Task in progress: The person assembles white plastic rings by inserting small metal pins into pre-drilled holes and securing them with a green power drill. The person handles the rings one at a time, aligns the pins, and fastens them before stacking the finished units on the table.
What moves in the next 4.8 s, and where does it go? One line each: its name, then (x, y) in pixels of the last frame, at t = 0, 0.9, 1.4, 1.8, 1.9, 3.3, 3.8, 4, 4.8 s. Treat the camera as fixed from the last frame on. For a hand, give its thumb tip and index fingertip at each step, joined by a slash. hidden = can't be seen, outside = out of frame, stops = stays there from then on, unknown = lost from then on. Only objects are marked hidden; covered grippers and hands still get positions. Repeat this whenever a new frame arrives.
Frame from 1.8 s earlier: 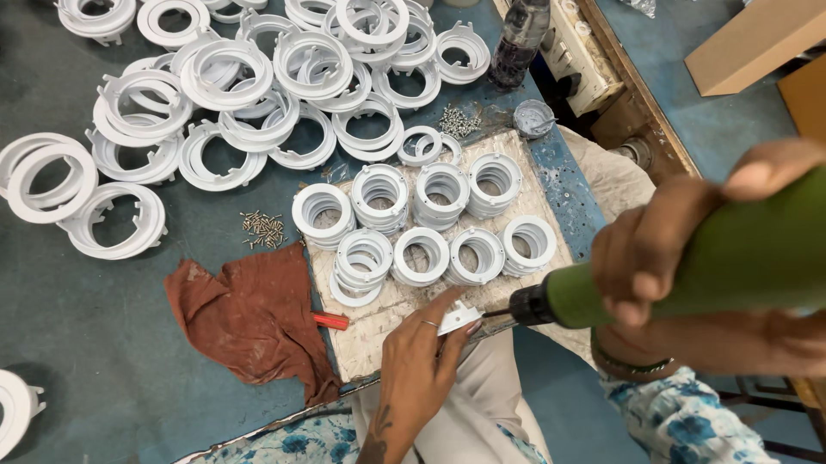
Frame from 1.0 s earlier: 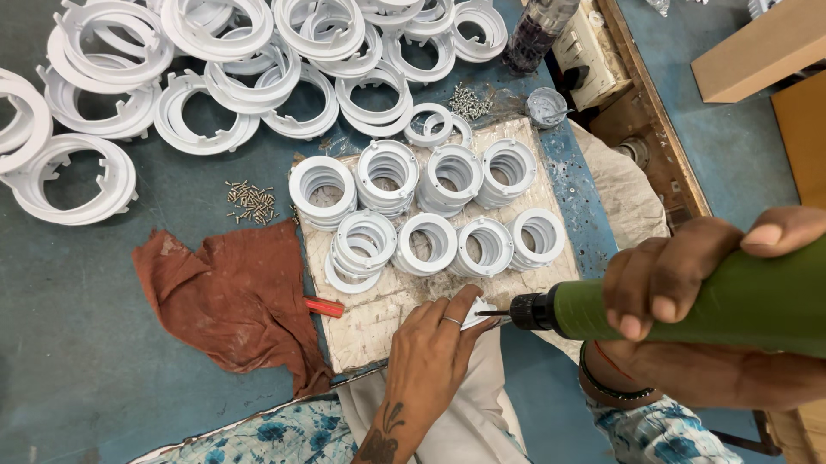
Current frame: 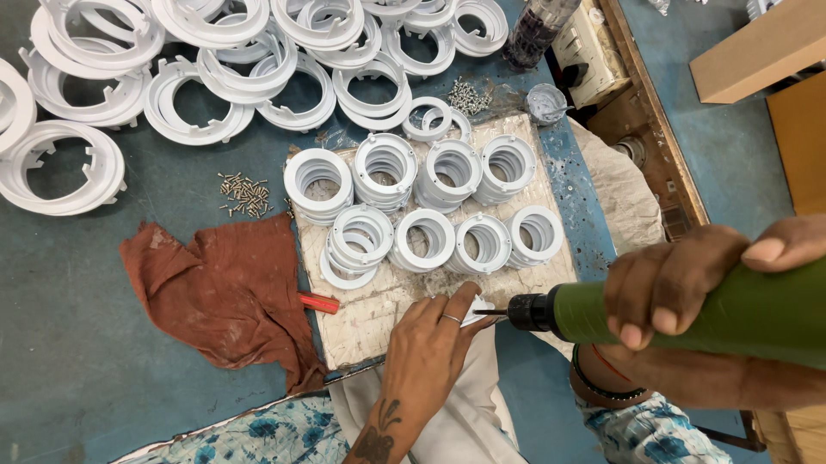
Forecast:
green power drill: (707, 307) (707, 302) (711, 301) (709, 288) (709, 290) (707, 276) (700, 263) (703, 264) (707, 254)
left hand: (479, 325)/(467, 282) (478, 321)/(466, 280) (475, 323)/(466, 280) (473, 326)/(466, 281) (472, 324)/(466, 280) (469, 323)/(460, 281) (456, 322)/(464, 278) (452, 321)/(465, 278) (449, 318)/(454, 281)
right hand: outside/(752, 254) outside/(736, 253) outside/(732, 243) outside/(726, 239) outside/(723, 246) outside/(720, 243) outside/(706, 243) outside/(703, 244) outside/(765, 211)

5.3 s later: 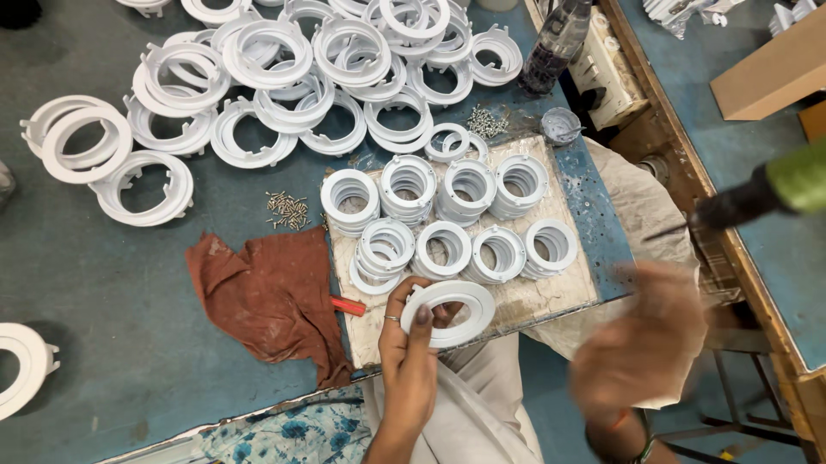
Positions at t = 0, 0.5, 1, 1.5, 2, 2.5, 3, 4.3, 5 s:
green power drill: (774, 189) (774, 189) (774, 189) (774, 189) (805, 126) (735, 266) (697, 295) (689, 307) (695, 293)
white plastic ring assembly: (448, 313) (480, 293) (478, 296) (475, 298) (477, 318) (487, 315) stops
left hand: (424, 307)/(425, 280) (430, 303)/(439, 269) (460, 314)/(442, 275) (465, 312)/(458, 289) (476, 329)/(466, 290) (473, 334)/(479, 288) (464, 333)/(479, 288) stops
right hand: (593, 317)/(637, 259) (518, 294)/(509, 270) (509, 298)/(497, 272) (514, 311)/(506, 279) outside outside outside/(716, 256) outside/(691, 275) outside/(688, 264)

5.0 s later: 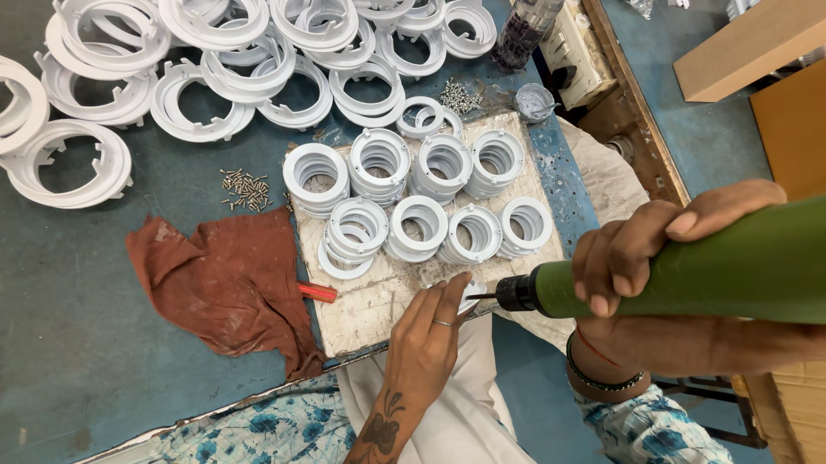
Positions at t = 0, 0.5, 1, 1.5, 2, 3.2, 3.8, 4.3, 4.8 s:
green power drill: (684, 271) (686, 267) (682, 254) (681, 240) (736, 191) hidden (676, 64) stops
white plastic ring assembly: (469, 298) (467, 298) (465, 297) (459, 298) (439, 305) (364, 321) (366, 322) stops
left hand: (450, 314)/(460, 268) (450, 318)/(462, 269) (439, 316)/(459, 271) (459, 308)/(458, 267) (430, 307)/(423, 263) (330, 297)/(350, 281) (329, 296)/(350, 282) (334, 299)/(350, 280) (338, 303)/(354, 281)
right hand: outside/(684, 241) outside/(685, 227) outside/(673, 225) outside/(678, 219) (745, 297)/(747, 216) (373, 374)/(367, 343) (376, 376)/(367, 346) (377, 375)/(369, 337) (387, 373)/(381, 333)

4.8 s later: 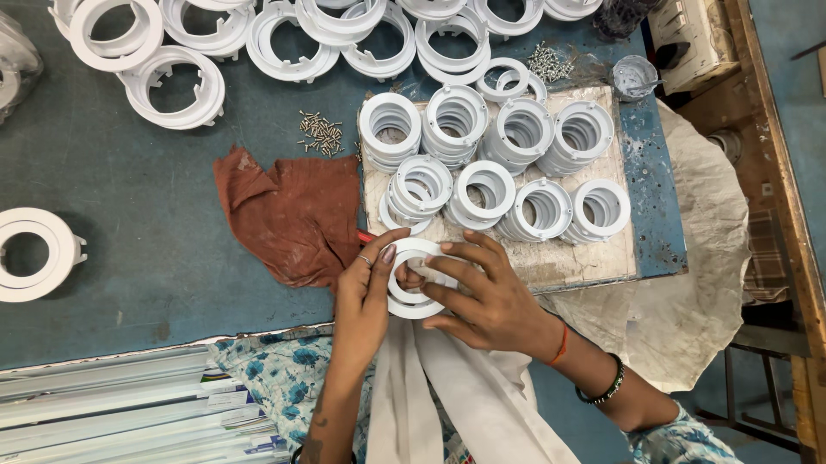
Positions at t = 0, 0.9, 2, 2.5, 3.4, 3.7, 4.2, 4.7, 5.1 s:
white plastic ring assembly: (417, 277) (442, 274) (450, 274) (454, 276) (452, 272) (450, 269) (463, 280) stops
left hand: (389, 251)/(407, 234) (402, 263)/(411, 231) (457, 302)/(443, 260) (432, 286)/(430, 258) (440, 286)/(442, 267) (441, 288)/(442, 260) (442, 269)/(454, 257) (437, 258)/(455, 264) (435, 253)/(456, 270)
right hand: (425, 327)/(425, 288) (486, 301)/(467, 260) (487, 301)/(461, 273) (486, 295)/(466, 249) (482, 284)/(469, 251) (486, 273)/(472, 248) (478, 268)/(473, 233) (471, 265)/(466, 232) (472, 265)/(471, 248)

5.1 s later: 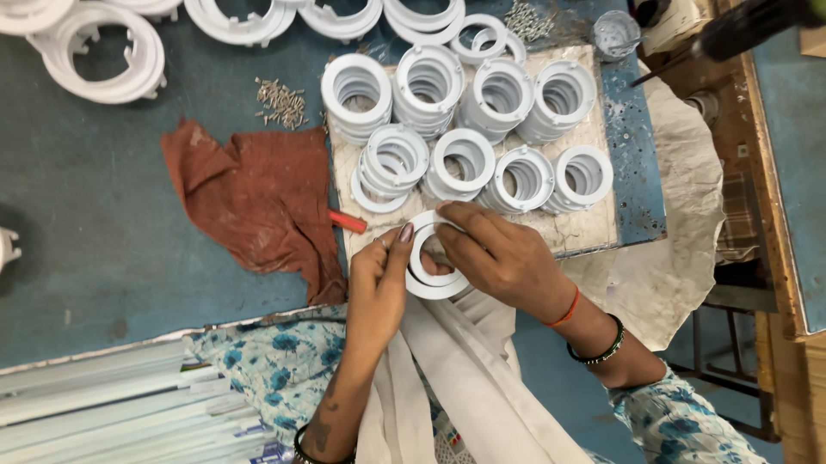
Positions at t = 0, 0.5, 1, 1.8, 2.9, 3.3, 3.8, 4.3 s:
white plastic ring assembly: (435, 255) (429, 257) (427, 261) (417, 257) (414, 250) (420, 252) (431, 253) (449, 258)
left hand: (408, 230)/(430, 247) (405, 231)/(428, 254) (414, 293)/(429, 258) (426, 307)/(419, 284) (430, 300)/(425, 274) (437, 298)/(430, 273) (443, 293)/(435, 269) (450, 278)/(439, 259)
right hand: (446, 242)/(444, 224) (441, 246)/(436, 229) (456, 276)/(443, 245) (446, 293)/(443, 270) (450, 286)/(438, 268) (453, 286)/(446, 267) (456, 279)/(451, 264) (466, 249)/(469, 250)

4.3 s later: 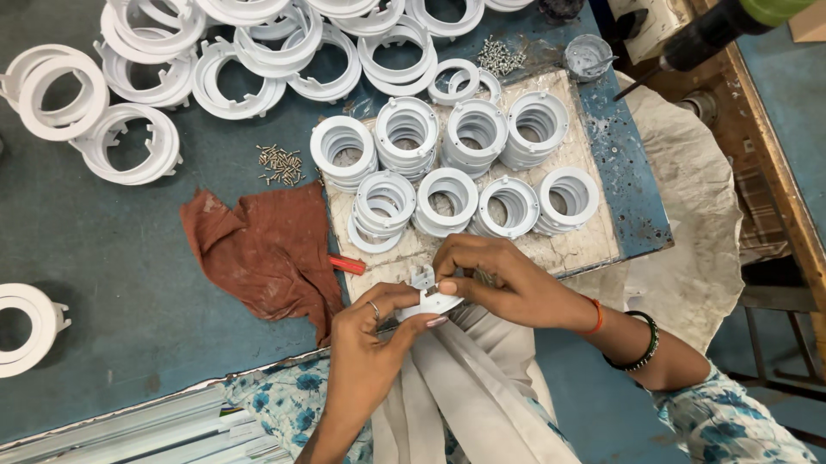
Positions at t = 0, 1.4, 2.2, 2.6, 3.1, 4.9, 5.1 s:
green power drill: (729, 23) (729, 23) (729, 23) (729, 23) (729, 23) outside outside
white plastic ring assembly: (430, 298) (440, 288) (424, 286) (420, 285) (419, 283) hidden (438, 277)
left hand: (433, 317)/(423, 299) (433, 313)/(430, 293) (430, 304)/(422, 286) stops
right hand: (442, 289)/(447, 288) (469, 295)/(463, 283) (464, 290)/(441, 284) (455, 289)/(436, 282) (464, 293)/(436, 285) outside outside

